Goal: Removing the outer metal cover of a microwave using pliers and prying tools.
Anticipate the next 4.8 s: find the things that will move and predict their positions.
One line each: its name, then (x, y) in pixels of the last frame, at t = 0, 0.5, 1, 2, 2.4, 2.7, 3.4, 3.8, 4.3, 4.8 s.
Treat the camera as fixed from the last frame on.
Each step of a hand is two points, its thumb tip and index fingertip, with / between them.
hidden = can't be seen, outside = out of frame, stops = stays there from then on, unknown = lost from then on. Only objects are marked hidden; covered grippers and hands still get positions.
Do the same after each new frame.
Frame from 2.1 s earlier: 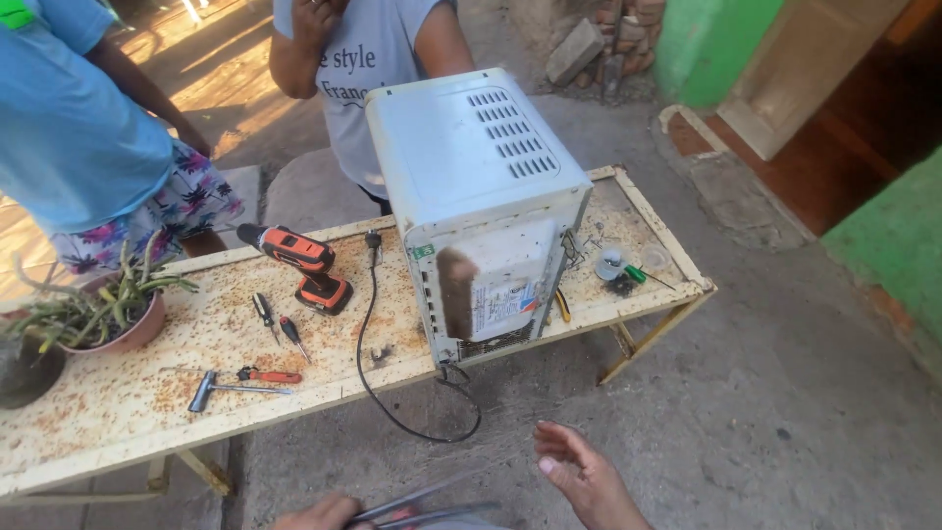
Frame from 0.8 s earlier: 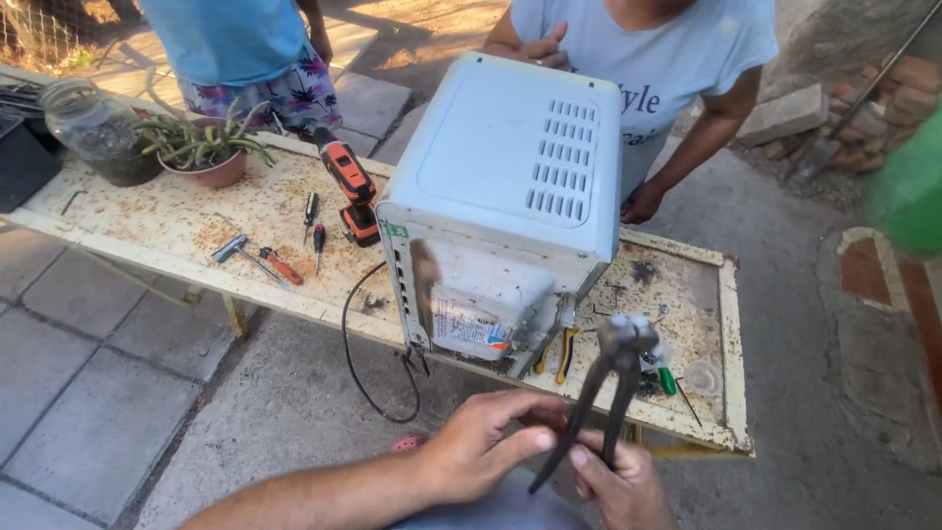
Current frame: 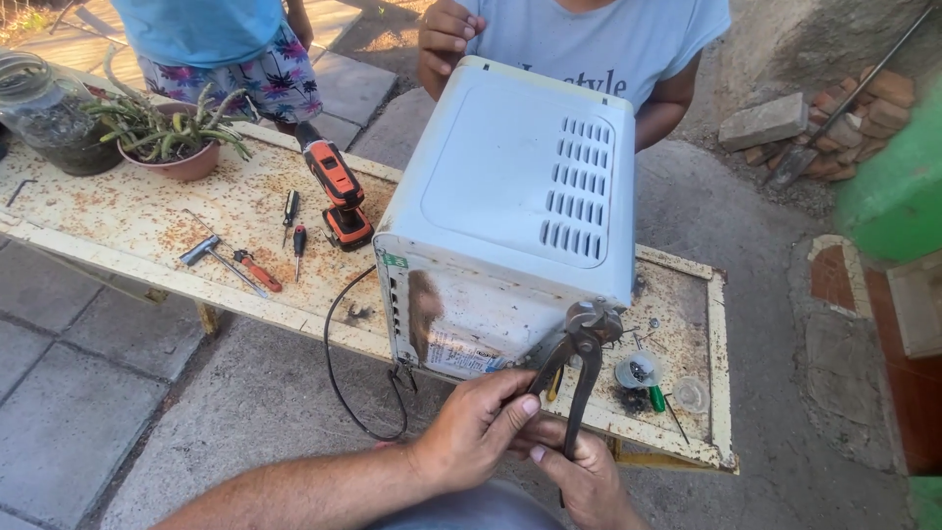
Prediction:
left hand: (537, 401)/(548, 390) (531, 392)/(538, 377) (549, 385)/(537, 408) (565, 367)/(580, 404) (562, 370)/(579, 405) (563, 371)/(578, 401) (557, 362)/(565, 394) (560, 361)/(571, 395) stops
right hand: (531, 450)/(510, 424) (526, 466)/(528, 466) (529, 462)/(512, 446) (509, 491)/(491, 494) (514, 469)/(461, 461) (517, 462)/(472, 429) (490, 457)/(464, 417) (496, 479)/(466, 430) (506, 475)/(476, 431) (508, 477)/(478, 437)

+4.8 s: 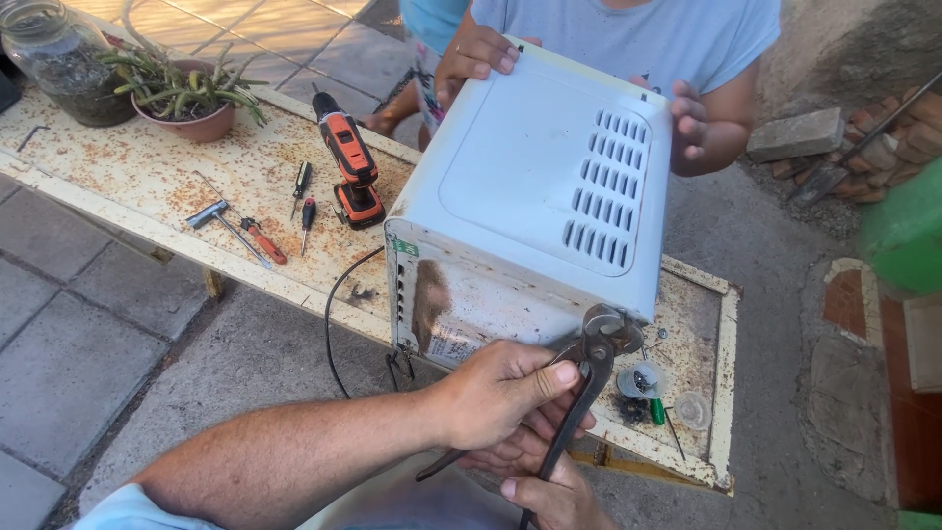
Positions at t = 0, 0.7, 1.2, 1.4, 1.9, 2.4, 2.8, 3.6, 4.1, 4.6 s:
long steel pincers: (580, 386) (578, 384) (580, 384) (578, 389) (583, 389) (580, 397) (578, 407) stops
left hand: (579, 373)/(582, 410) (575, 369)/(581, 407) (575, 368)/(578, 405) (575, 371)/(575, 414) (578, 368)/(589, 413) (585, 371)/(583, 413) (588, 365)/(594, 414) (591, 371)/(609, 416) (586, 375)/(589, 420) (584, 375)/(598, 414)
right hand: (503, 483)/(475, 437) (498, 478)/(486, 409) (508, 460)/(486, 409) (505, 448)/(503, 401) (510, 498)/(477, 433) outside/(507, 434) outside/(516, 438) outside/(522, 416) outside/(494, 443) (511, 524)/(525, 407)

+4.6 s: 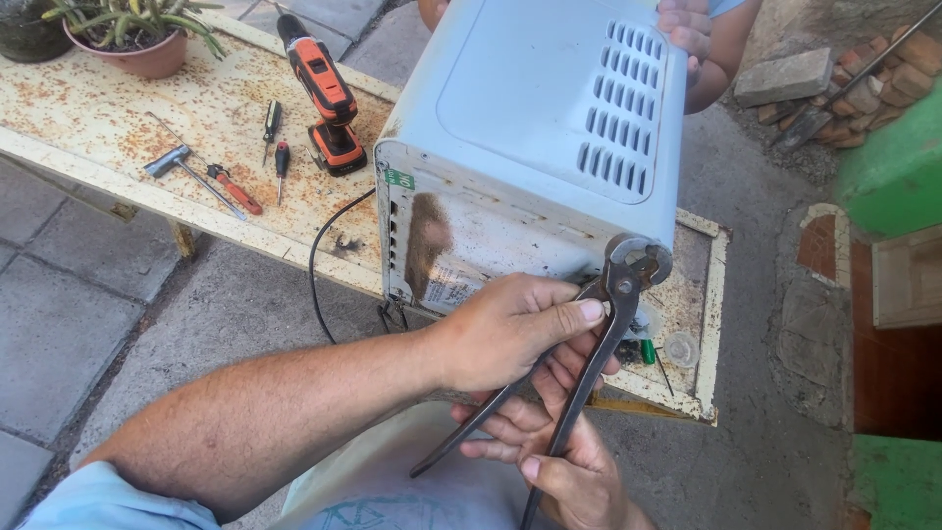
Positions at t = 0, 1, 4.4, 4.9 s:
long steel pincers: (593, 344) (591, 333) (78, 128) (101, 138)
left hand: (600, 307)/(612, 347) (594, 303)/(612, 333) (198, 115)/(194, 119) (263, 118)/(239, 139)
right hand: (523, 461)/(531, 346) (534, 416)/(461, 407) (327, 347)/(340, 349) (393, 442)/(401, 439)

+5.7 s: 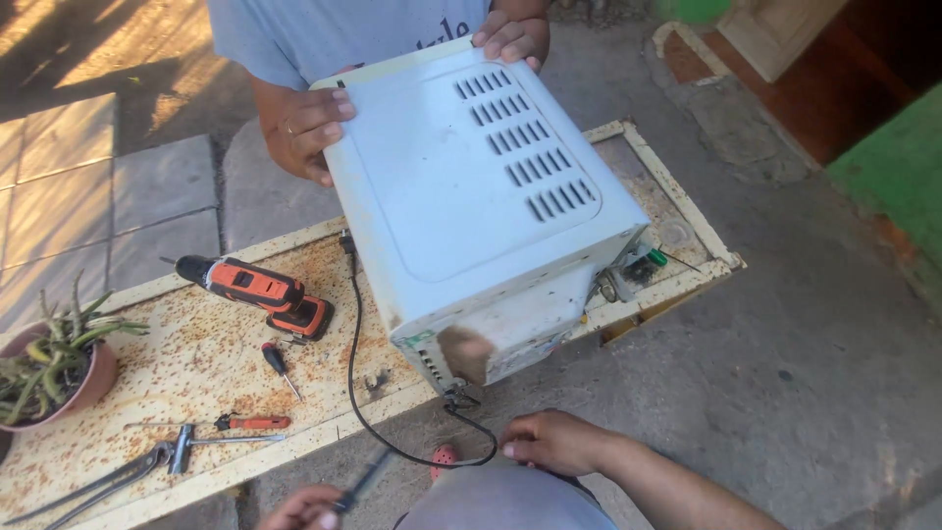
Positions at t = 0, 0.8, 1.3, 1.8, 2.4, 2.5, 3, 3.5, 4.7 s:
black and pale yellow screwdriver: (353, 493) (570, 502) outside (671, 394) (683, 343) (678, 340) (687, 346) (674, 346) (692, 329)
left hand: (361, 521)/(365, 501) (514, 501)/(521, 496) (512, 479)/(543, 478) (664, 363)/(667, 321) (657, 331)/(673, 292) (654, 328)/(669, 294) (650, 330)/(661, 290) (645, 334)/(661, 289) (611, 259)/(639, 211)
right hand: (506, 451)/(502, 453) (582, 527)/(544, 498) outside/(572, 508) (685, 429)/(662, 343) (694, 382)/(670, 301) (694, 379)/(666, 301) (679, 384)/(671, 306) (670, 387)/(657, 303) (678, 357)/(683, 301)

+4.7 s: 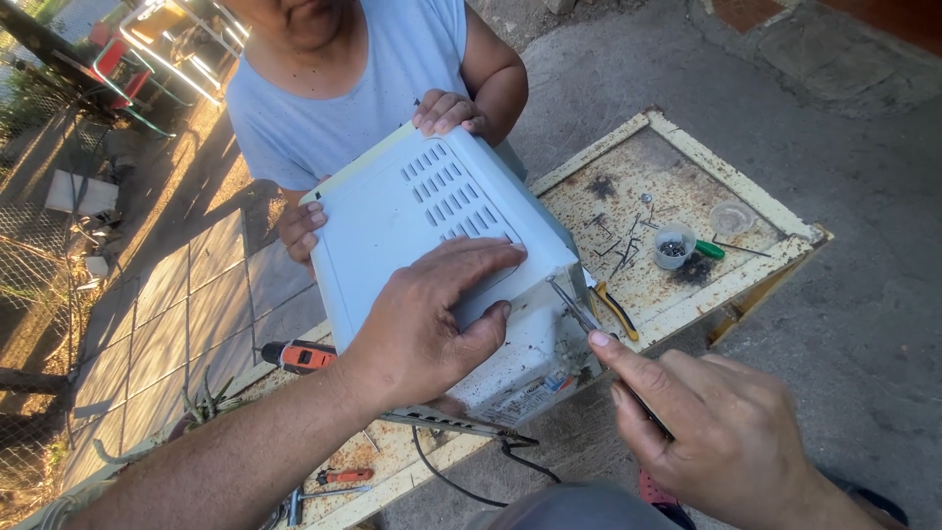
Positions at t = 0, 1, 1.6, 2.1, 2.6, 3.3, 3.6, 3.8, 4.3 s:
black and pale yellow screwdriver: (615, 361) (612, 346) (614, 359) (619, 332) (600, 337) (600, 347) (585, 322) (574, 324) (625, 395)
left hand: (502, 309)/(521, 256) (495, 308)/(516, 258) (481, 305)/(511, 259) (469, 309)/(503, 251) (458, 301)/(497, 248) (489, 323)/(507, 273) (477, 317)/(505, 262) (480, 320)/(510, 258) (486, 357)/(503, 316)
right hand: (616, 390)/(600, 333) (636, 389)/(598, 337) (608, 385)/(604, 320) (630, 354)/(582, 326) (600, 361)/(583, 318) (602, 362)/(594, 317) (596, 351)/(581, 319) (593, 346)/(571, 323) (604, 406)/(613, 350)

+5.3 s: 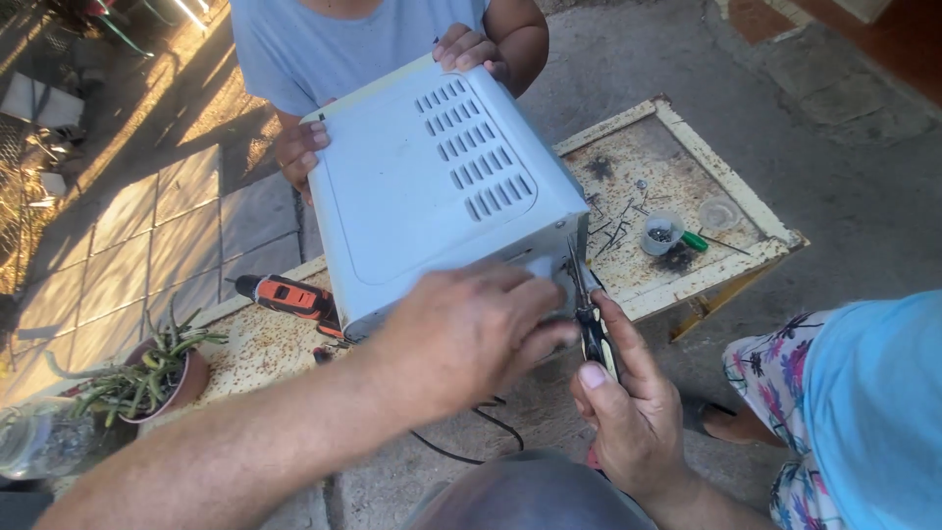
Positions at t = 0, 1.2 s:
left hand: (579, 333)/(553, 311) (572, 267)/(569, 177)

